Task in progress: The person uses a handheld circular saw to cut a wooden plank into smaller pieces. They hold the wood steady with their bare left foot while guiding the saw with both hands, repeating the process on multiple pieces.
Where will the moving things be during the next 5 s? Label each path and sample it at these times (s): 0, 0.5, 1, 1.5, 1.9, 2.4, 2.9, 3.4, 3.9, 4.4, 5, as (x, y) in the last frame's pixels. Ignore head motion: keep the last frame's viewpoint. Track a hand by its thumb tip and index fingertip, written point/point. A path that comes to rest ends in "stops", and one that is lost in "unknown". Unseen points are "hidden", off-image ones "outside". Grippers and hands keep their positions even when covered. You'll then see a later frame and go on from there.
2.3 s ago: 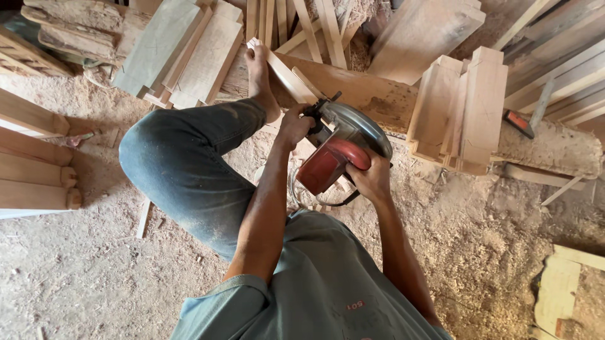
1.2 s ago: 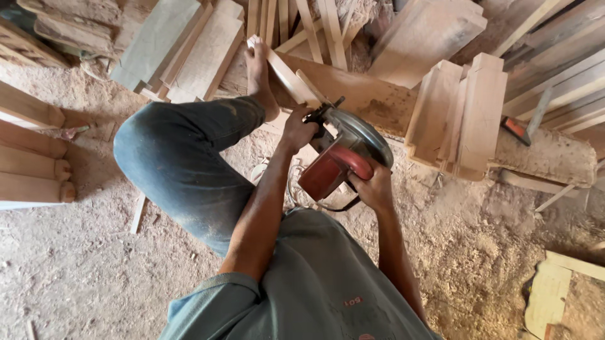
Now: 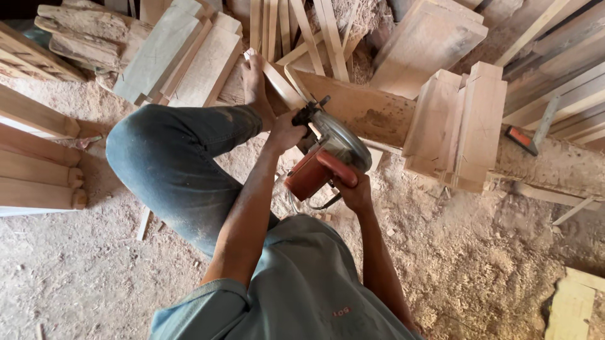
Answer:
red and silver circular saw: (326, 157) (326, 153) (381, 218) (373, 232) (375, 251) (373, 259) (378, 261) (379, 267) (381, 278) (377, 267) (387, 267)
pale tan notched wooden plank: (278, 83) (278, 83) (291, 89) (343, 109) (407, 109) (463, 125) (487, 130) (421, 116) (442, 115) (433, 119) (433, 119)
left hand: (303, 129)/(303, 118) (307, 126)/(303, 111) (312, 99)/(301, 101) (304, 102)/(334, 104) (339, 109)/(375, 107) (364, 109)/(404, 127) (373, 110)/(397, 153) (416, 104)/(408, 98) (419, 146)/(407, 113) (306, 88)/(302, 57) (170, 101)/(122, 59)
right hand: (331, 178)/(334, 168) (328, 173)/(330, 160) (373, 231)/(378, 214) (359, 248)/(363, 231) (355, 260)/(361, 247) (351, 262)/(357, 251) (354, 265)/(364, 251) (357, 269)/(371, 253) (360, 278)/(375, 264) (370, 277)/(383, 263) (373, 278)/(384, 264)

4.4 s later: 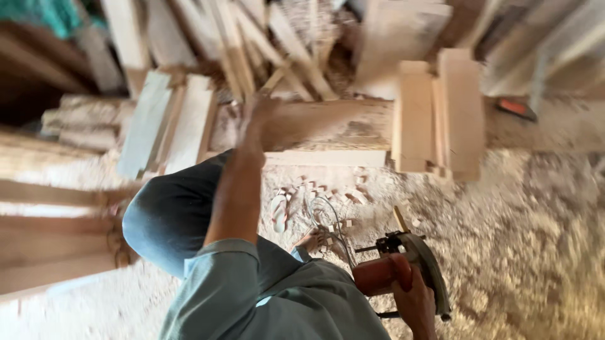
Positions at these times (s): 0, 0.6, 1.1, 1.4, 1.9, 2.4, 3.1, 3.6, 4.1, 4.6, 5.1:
red and silver circular saw: (402, 269) (413, 266) (404, 260) (396, 254) (346, 208) (337, 180) (327, 167) (343, 177) (327, 170) (317, 173) (317, 173)
grey-green notched wooden plank: (145, 125) (151, 120) (236, 105) (261, 130) (260, 124) stops
left hand: (288, 114)/(277, 87) (171, 161)/(121, 138) (255, 115)/(243, 111) (301, 137)/(284, 146) (303, 162)/(294, 147) (303, 156)/(297, 139) (299, 146)/(298, 133) (312, 152)/(308, 138) (296, 149)/(292, 135) stops
right hand: (396, 281)/(407, 264) (401, 280)/(410, 264) (395, 278)/(401, 257) (390, 275)/(393, 257) (352, 224)/(356, 210) (345, 199)/(345, 184) (337, 187)/(336, 173) (352, 198)/(352, 185) (339, 191)/(337, 180) (326, 193)/(324, 185) (324, 191)/(321, 180)

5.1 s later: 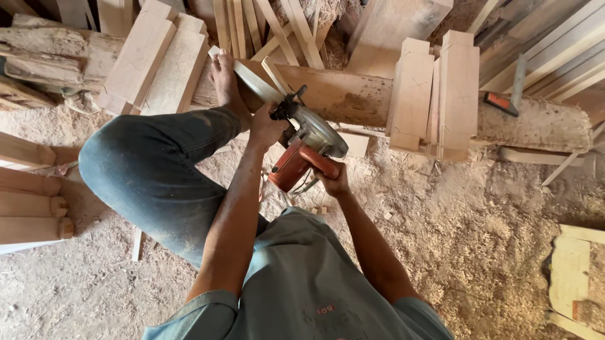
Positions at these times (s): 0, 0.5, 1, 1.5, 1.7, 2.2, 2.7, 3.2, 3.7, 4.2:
red and silver circular saw: (306, 146) (352, 180) (376, 200) (360, 187) (331, 169) (329, 150) (325, 142) (322, 136) (338, 153) (316, 143)
left hand: (287, 122)/(281, 106) (289, 104)/(275, 107) (276, 117)/(283, 111) (273, 118)/(271, 118) (284, 132)/(277, 117) (294, 128)/(287, 111) (291, 122)/(290, 108) (288, 115)/(288, 104) (305, 131)/(298, 114) (286, 122)/(284, 110)
right hand: (311, 165)/(310, 154) (355, 196)/(359, 179) (370, 226)/(376, 207) (364, 207)/(369, 195) (338, 189)/(341, 176) (336, 171)/(336, 153) (332, 161)/(335, 146) (330, 155)/(331, 139) (344, 170)/(347, 150) (326, 168)/(328, 149)

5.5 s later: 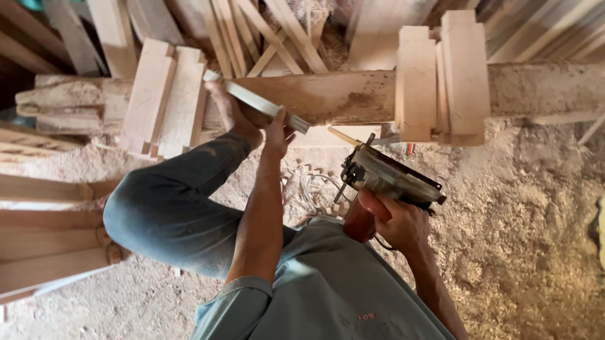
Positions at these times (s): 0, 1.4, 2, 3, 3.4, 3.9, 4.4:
red and silver circular saw: (383, 187) (387, 183) (389, 184) (376, 183) (323, 160) (324, 154) (322, 151)
grey-green notched wooden plank: (257, 103) (254, 79) (256, 101) (255, 107) (250, 103) stops
left hand: (283, 105)/(282, 111) (225, 91)/(266, 68) (249, 106)/(268, 99) (287, 121)/(281, 122) (288, 137)/(281, 121) (290, 134)/(287, 117) (289, 131)/(286, 117)
right hand: (377, 207)/(376, 194) (369, 216)/(365, 193) (376, 214)/(372, 189) (381, 204)/(384, 189) (330, 178)/(330, 160) (334, 174)/(332, 158) (335, 171)/(333, 157)

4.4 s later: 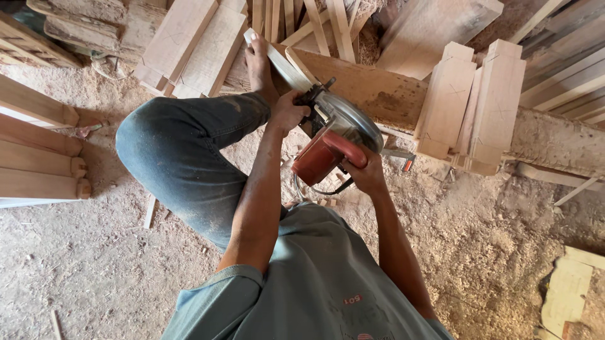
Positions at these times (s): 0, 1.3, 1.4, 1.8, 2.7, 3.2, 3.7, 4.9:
red and silver circular saw: (336, 140) (372, 171) (382, 180) (385, 196) (385, 192) (382, 192) (341, 147) (338, 133)
grey-green notched wooden plank: (284, 68) (284, 75) (280, 78) (301, 67) (356, 25) (287, 76) (286, 69) (286, 69)
left hand: (309, 111)/(308, 97) (300, 87)/(294, 90) (296, 83)/(291, 88) (288, 78)/(308, 89) (341, 39)/(340, 27) (300, 86)/(305, 74) (310, 117)/(307, 98) (313, 100)/(313, 91)
right hand: (343, 163)/(346, 149) (368, 194)/(373, 181) (374, 203)/(375, 192) (367, 223)/(370, 206) (370, 216)/(371, 202) (378, 215)/(386, 202) (347, 168)/(351, 154) (347, 155)/(349, 141)

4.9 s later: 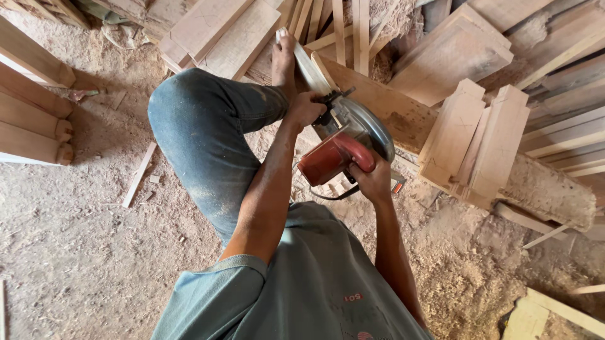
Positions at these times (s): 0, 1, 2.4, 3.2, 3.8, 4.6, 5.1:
red and silver circular saw: (346, 144) (339, 145) (358, 164) (396, 213) (362, 178) (357, 154) (351, 143)
grey-green notched wooden plank: (308, 70) (308, 70) (308, 70) (298, 81) (309, 71) stops
left hand: (326, 107)/(327, 99) (318, 115)/(318, 97) (330, 122)/(317, 100) (309, 111)/(315, 108) (319, 122)/(314, 108) (329, 123)/(331, 108) (328, 111)/(331, 99)
right hand: (353, 166)/(356, 153) (341, 171)/(346, 158) (356, 181)/(370, 162) (377, 231)/(381, 221) (363, 197)/(371, 186) (361, 172)/(367, 156) (357, 161)/(361, 147)

